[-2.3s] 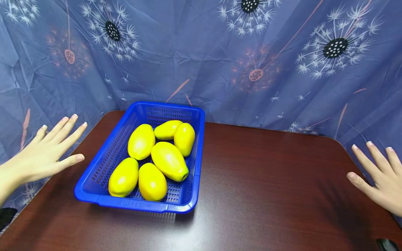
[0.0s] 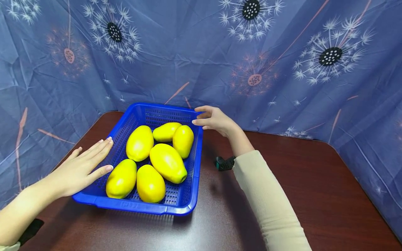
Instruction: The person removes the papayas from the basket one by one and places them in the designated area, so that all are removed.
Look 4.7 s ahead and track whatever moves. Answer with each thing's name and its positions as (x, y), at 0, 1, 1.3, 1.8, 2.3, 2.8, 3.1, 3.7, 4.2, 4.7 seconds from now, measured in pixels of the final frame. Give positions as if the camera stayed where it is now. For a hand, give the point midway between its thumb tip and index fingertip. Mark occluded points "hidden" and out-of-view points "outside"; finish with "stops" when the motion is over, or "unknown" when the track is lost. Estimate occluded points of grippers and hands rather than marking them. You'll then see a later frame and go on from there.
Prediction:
small yellow papaya: (183, 141) (183, 141) (182, 142) (181, 141) (178, 135) (177, 124) (185, 118) (201, 118) (211, 121) (222, 130)
right hand: (197, 116) (182, 126) (180, 131) (177, 131) (177, 126) (183, 110) (193, 105) (210, 104) (221, 108) (232, 117)

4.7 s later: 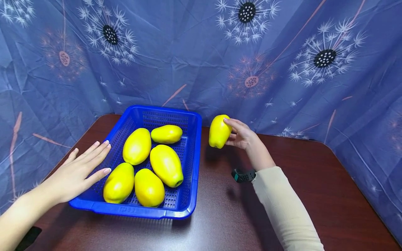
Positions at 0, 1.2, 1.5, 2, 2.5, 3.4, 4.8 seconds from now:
small yellow papaya: (220, 131) (224, 145) (223, 143) (221, 141) (221, 141) (228, 143) (228, 143)
right hand: (229, 119) (230, 134) (229, 133) (226, 131) (227, 130) (237, 125) (193, 116)

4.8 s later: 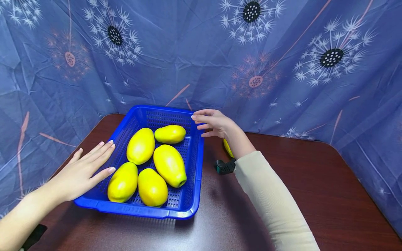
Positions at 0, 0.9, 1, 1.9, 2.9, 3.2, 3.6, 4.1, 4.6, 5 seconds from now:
large yellow papaya: (170, 165) (170, 165) (170, 165) (168, 166) (167, 163) (164, 159) (162, 150) (166, 140) (180, 132) (192, 130)
right hand: (196, 116) (170, 141) (170, 145) (167, 154) (166, 151) (165, 144) (167, 135) (174, 125) (189, 117) (202, 115)

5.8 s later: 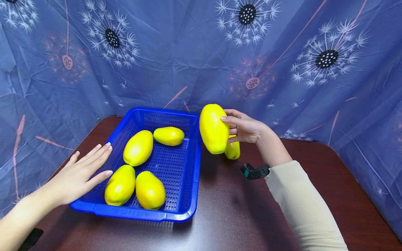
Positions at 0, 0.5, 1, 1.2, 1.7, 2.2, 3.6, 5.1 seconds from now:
large yellow papaya: (214, 129) (235, 132) (255, 134) (259, 139) (259, 150) (254, 150) (249, 143) (248, 142)
right hand: (225, 115) (245, 119) (267, 122) (272, 127) (269, 140) (261, 140) (262, 136) (231, 112)

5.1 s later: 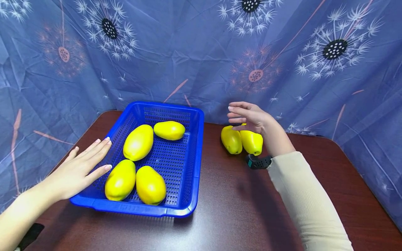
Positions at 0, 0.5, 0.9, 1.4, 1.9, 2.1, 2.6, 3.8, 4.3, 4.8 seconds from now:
plump yellow papaya: (151, 185) (151, 185) (151, 185) (151, 185) (151, 185) (151, 185) (152, 186) (143, 153) (165, 132) (186, 118)
right hand: (234, 106) (190, 104) (163, 114) (148, 137) (148, 162) (149, 169) (147, 180) (144, 142) (167, 121) (193, 108)

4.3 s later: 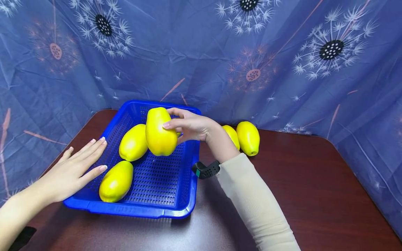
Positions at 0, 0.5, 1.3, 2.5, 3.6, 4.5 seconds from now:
plump yellow papaya: (161, 132) (183, 118) (224, 110) (268, 129) (274, 150) (269, 144)
right hand: (164, 121) (191, 108) (231, 100) (276, 121) (284, 143) (277, 138)

